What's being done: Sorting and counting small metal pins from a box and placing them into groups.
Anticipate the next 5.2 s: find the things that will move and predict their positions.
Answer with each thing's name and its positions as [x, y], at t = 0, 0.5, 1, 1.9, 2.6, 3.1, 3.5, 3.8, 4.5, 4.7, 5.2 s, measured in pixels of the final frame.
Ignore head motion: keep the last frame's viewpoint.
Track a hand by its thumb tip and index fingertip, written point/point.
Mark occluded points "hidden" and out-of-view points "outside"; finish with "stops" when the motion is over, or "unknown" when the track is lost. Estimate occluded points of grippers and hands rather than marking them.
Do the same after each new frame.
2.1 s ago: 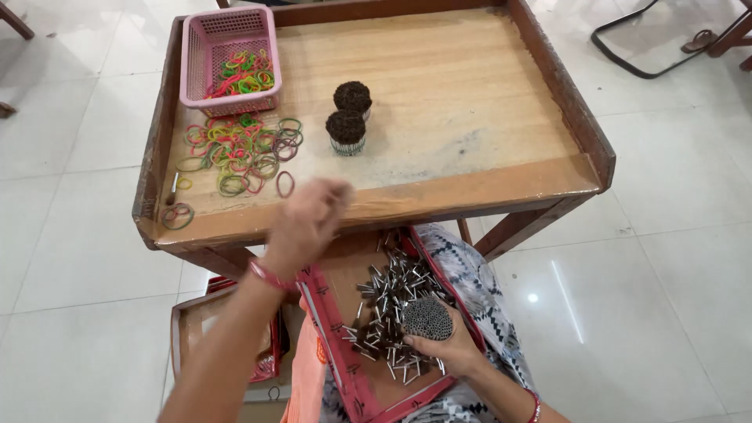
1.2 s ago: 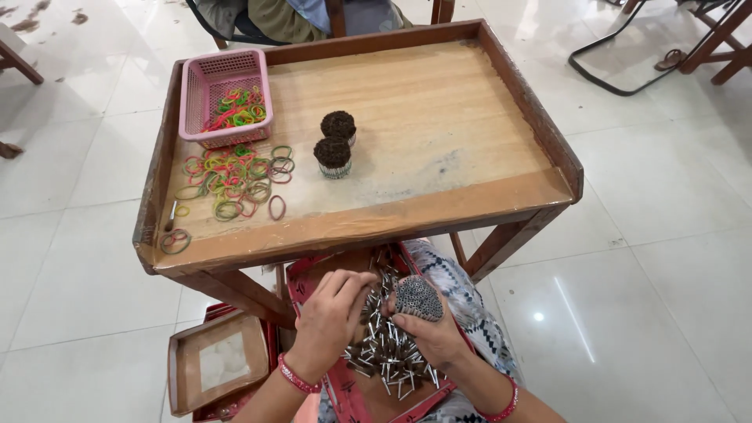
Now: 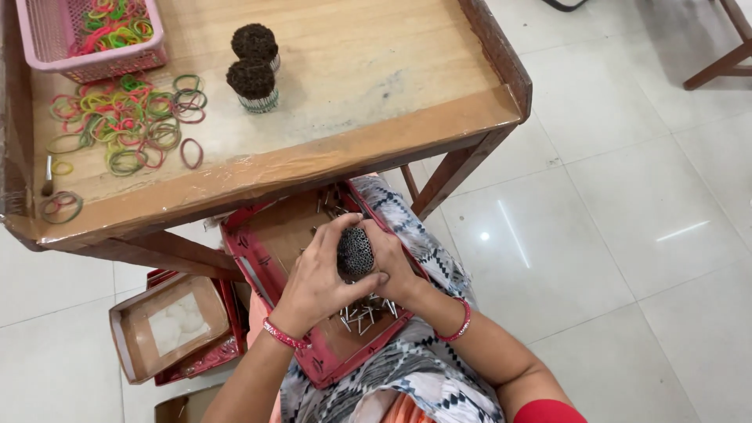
round bundle of metal pins with brown bristles: [355, 251] [365, 222] [362, 226] [363, 247] [360, 254] [357, 262] [357, 261] [349, 253] [308, 195] [299, 129] [306, 124]
left hand: [383, 279]/[356, 215] [332, 254]/[315, 211] [333, 260]/[325, 211] [368, 285]/[378, 235] [371, 285]/[374, 235] [369, 293]/[375, 242] [364, 294]/[367, 248] [359, 282]/[356, 234] [305, 189]/[309, 175] [305, 149]/[293, 113] [300, 154]/[286, 108]
right hand: [349, 261]/[353, 224] [343, 236]/[366, 203] [343, 257]/[347, 222] [343, 275]/[335, 231] [341, 279]/[332, 247] [345, 277]/[335, 247] [342, 285]/[325, 241] [342, 269]/[330, 228] [319, 225]/[318, 166] [317, 149]/[315, 100] [322, 148]/[323, 103]

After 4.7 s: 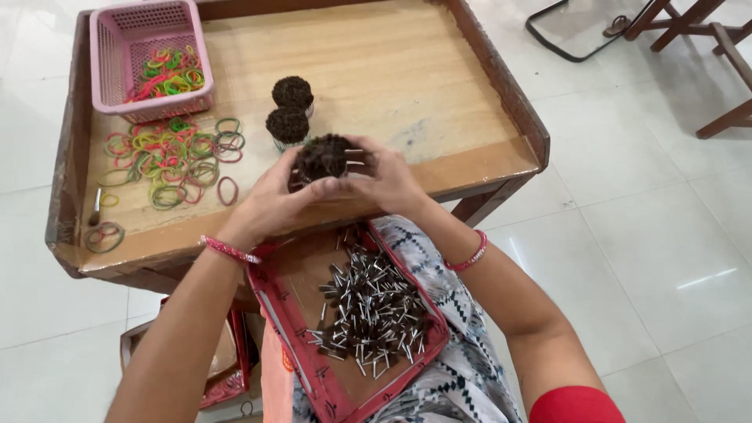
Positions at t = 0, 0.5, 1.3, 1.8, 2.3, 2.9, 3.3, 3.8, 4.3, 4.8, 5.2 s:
round bundle of metal pins with brown bristles: [323, 162] [329, 159] [351, 154] [308, 168] [333, 146] [345, 160] [349, 143] [353, 157] [351, 154] [346, 161] [346, 165]
left hand: [328, 180]/[318, 148] [323, 185]/[311, 144] [367, 179]/[360, 126] [323, 186]/[317, 140] [350, 161]/[343, 116] [361, 179]/[359, 134] [362, 157]/[362, 126] [356, 176]/[374, 139] [362, 166]/[366, 137] [363, 144]/[363, 145] [359, 147]/[360, 148]
right hand: [338, 181]/[339, 137] [342, 180]/[346, 140] [380, 167]/[378, 148] [380, 158]/[381, 143] [390, 141]/[383, 129] [413, 130]/[417, 127] [414, 131]/[416, 128] [415, 132]/[417, 131] [410, 138]/[412, 135] [380, 170]/[381, 164] [365, 170]/[366, 163]

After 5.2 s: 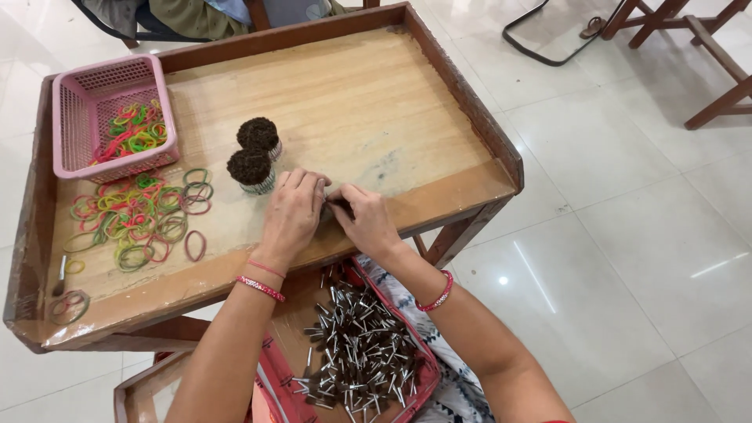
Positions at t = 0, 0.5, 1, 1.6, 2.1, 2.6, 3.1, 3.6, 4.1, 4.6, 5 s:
round bundle of metal pins with brown bristles: [313, 202] [315, 197] [302, 178] [310, 200] [307, 185] [310, 202] [310, 181] [308, 186] [319, 146] stops
left hand: [323, 184]/[325, 183] [329, 208]/[323, 180] [321, 185]/[311, 151] [317, 186]/[320, 179] [318, 191]/[312, 163] [320, 186]/[320, 180] [323, 195]/[318, 163] [318, 203]/[319, 164] [304, 207]/[243, 125] [296, 232]/[277, 208] [296, 330]/[296, 318]
right hand: [333, 204]/[333, 198] [356, 190]/[356, 179] [360, 191]/[360, 181] [347, 184]/[337, 170] [368, 179]/[364, 163] [341, 186]/[329, 175] [369, 180]/[363, 160] [368, 181]/[362, 166] [363, 178]/[359, 166] [356, 223]/[354, 207] [402, 326]/[395, 305]

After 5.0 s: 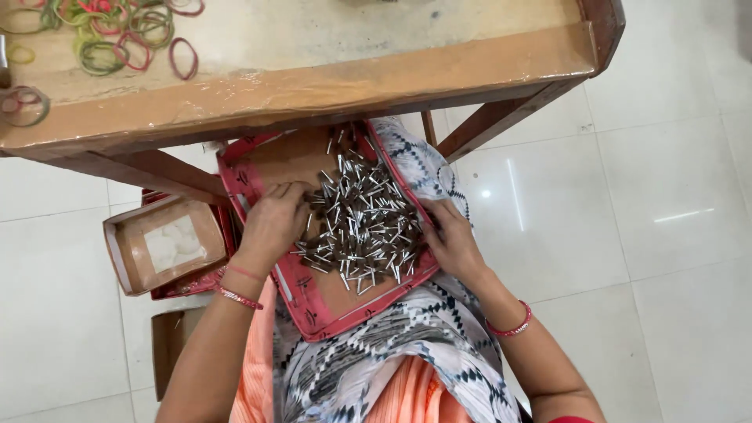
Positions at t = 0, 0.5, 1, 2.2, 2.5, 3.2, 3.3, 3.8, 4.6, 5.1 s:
small bunch of bristle-tipped metal pins: hidden hidden [359, 217] [390, 217] [400, 210] [376, 205] [375, 204] [360, 214] [389, 217] [391, 211]
left hand: [305, 204]/[306, 192] [323, 202]/[319, 184] [354, 242]/[353, 214] [377, 170]/[372, 157] [370, 183]/[367, 174] [357, 214]/[356, 199] [359, 216]/[355, 198] [346, 193]/[343, 179] [324, 217]/[324, 207] [340, 192]/[330, 178]
right hand: [424, 223]/[422, 200] [417, 211]/[417, 186] [360, 222]/[347, 211] [385, 219]/[374, 228] [394, 210]/[382, 207] [373, 203]/[359, 198] [376, 204]/[360, 201] [354, 223]/[344, 233] [379, 219]/[377, 221] [389, 206]/[381, 220]

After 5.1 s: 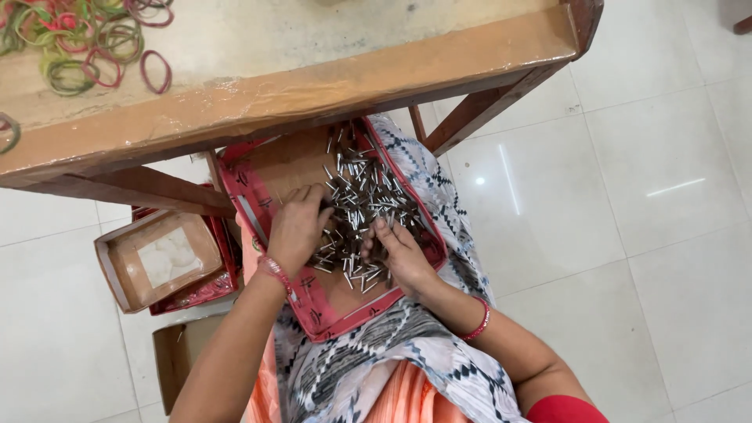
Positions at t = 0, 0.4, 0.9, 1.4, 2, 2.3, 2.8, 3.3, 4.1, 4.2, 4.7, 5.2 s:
small bunch of bristle-tipped metal pins: [383, 226] [368, 222] [372, 240] [394, 225] [385, 205] [385, 213] [394, 211] [376, 201] [369, 218] [371, 221] [367, 220] [376, 216]
left hand: [332, 210]/[321, 197] [357, 240]/[348, 229] [371, 275]/[384, 224] [337, 188]/[344, 175] [335, 219]/[332, 207] [335, 180]/[334, 169] [339, 172]/[346, 162] [368, 225]/[356, 204] [344, 205]/[352, 197] [325, 199]/[331, 188] [363, 235]/[359, 177] [373, 229]/[378, 190]
right hand: [381, 221]/[374, 236] [361, 223]/[348, 218] [359, 244]/[349, 244] [383, 225]/[378, 229] [380, 199]/[367, 208] [378, 211]/[362, 216] [388, 211]/[376, 216] [375, 202]/[368, 195] [364, 223]/[354, 224] [366, 222]/[357, 226] [364, 223]/[351, 219] [369, 218]/[366, 221]

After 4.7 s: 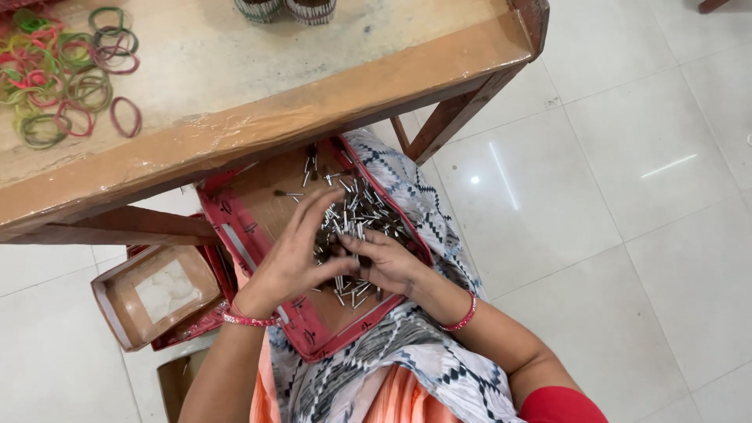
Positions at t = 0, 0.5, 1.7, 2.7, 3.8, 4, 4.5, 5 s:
small bunch of bristle-tipped metal pins: [354, 235] [361, 230] [385, 225] [387, 212] [381, 233] [391, 232] [370, 236] [372, 238]
left hand: [347, 252]/[336, 196] [358, 244]/[358, 206] [332, 181]/[325, 164] [357, 202]/[355, 190] [337, 245]/[328, 217] [333, 249]/[324, 232] [357, 262]/[345, 251] [297, 234]/[300, 218]
right hand: [351, 238]/[338, 236] [357, 233]/[354, 236] [374, 225]/[364, 226] [378, 210]/[370, 207] [374, 235]/[361, 238] [381, 232]/[373, 236] [362, 239]/[352, 234] [363, 244]/[351, 242]

